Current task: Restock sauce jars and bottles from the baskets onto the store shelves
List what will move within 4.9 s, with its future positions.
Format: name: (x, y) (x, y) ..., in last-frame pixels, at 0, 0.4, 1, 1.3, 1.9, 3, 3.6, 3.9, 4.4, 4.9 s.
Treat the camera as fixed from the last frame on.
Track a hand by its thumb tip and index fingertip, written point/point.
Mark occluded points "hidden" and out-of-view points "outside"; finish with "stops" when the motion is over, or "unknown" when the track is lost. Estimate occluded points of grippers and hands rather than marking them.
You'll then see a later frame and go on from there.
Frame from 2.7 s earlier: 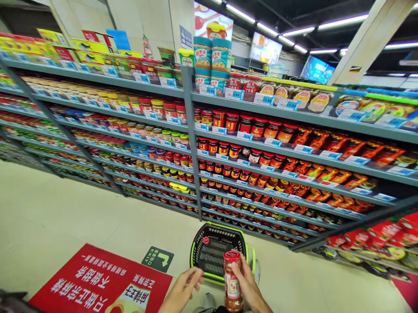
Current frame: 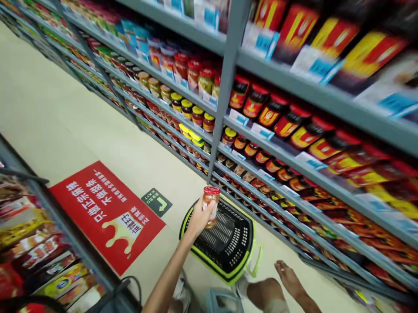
red-lidded jar of orange sauce with white label: (210, 207) (208, 220) (214, 224) (213, 228) (216, 230) (211, 224) (211, 223) (211, 225) (213, 224) (215, 224)
left hand: (215, 198)/(214, 197) (211, 212)/(212, 212) (217, 219)/(216, 218) (216, 224)/(216, 222) (212, 224)/(219, 223) (209, 219)/(215, 218) (206, 218)/(215, 218) (206, 219)/(215, 220) (208, 218)/(217, 220) (210, 219)/(218, 220)
right hand: (270, 252)/(267, 253) (242, 222)/(240, 221) (220, 224)/(219, 226) (222, 227)/(220, 228) (215, 247)/(215, 243) (225, 247)/(228, 244) (243, 191)/(246, 182) (249, 179)/(256, 171) (248, 176)/(253, 169) (247, 174)/(251, 167)

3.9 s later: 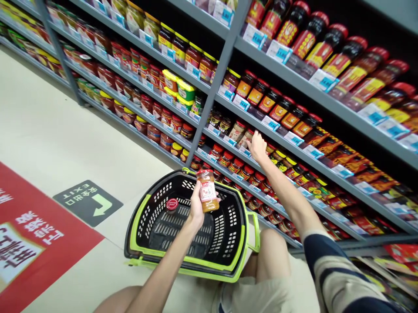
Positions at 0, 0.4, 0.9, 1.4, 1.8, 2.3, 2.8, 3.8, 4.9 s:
red-lidded jar of orange sauce with white label: (208, 190) (209, 191) (211, 192) (215, 202) (213, 199) (210, 195) (208, 197) (204, 195) (204, 193)
left hand: (200, 180)/(212, 185) (202, 182)/(214, 186) (205, 184)/(215, 187) (211, 192)/(219, 196) (207, 188)/(217, 194) (203, 184)/(214, 190) (202, 186)/(213, 191) (194, 187)/(209, 189) (195, 184)/(210, 189)

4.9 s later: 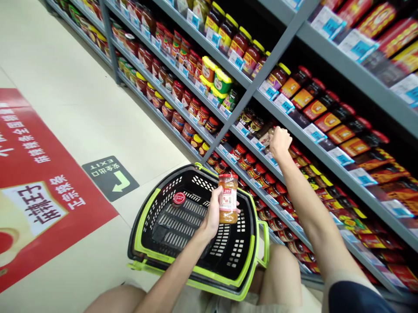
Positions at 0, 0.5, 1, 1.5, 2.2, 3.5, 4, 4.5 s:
red-lidded jar of orange sauce with white label: (228, 198) (228, 200) (225, 198) (227, 200) (229, 200) (252, 203) (274, 222) (284, 242)
black shopping basket with green rim: (195, 230) (195, 230) (195, 230) (195, 230) (195, 230) (202, 218) (219, 229) (235, 239)
left hand: (221, 186)/(235, 195) (221, 187)/(235, 195) (219, 186)/(232, 191) (221, 189)/(232, 195) (223, 189)/(235, 197) (250, 196)/(256, 200) (276, 217)/(277, 221) (288, 236)/(288, 237)
right hand: (272, 135)/(274, 133) (268, 136)/(279, 128) (286, 144)/(287, 140) (281, 144)/(288, 138) (279, 145)/(290, 138) (219, 292)/(227, 274) unknown

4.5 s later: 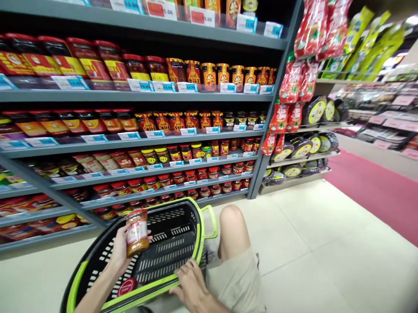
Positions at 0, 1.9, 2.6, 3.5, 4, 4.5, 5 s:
red-lidded jar of orange sauce with white label: (137, 231) (230, 199) (230, 197) stops
black shopping basket with green rim: (140, 259) (228, 224) stops
left hand: (137, 225)/(145, 223) (230, 191)/(232, 195) (228, 190)/(234, 194) stops
right hand: (170, 294)/(175, 279) (235, 199)/(231, 199) (230, 197)/(227, 197) stops

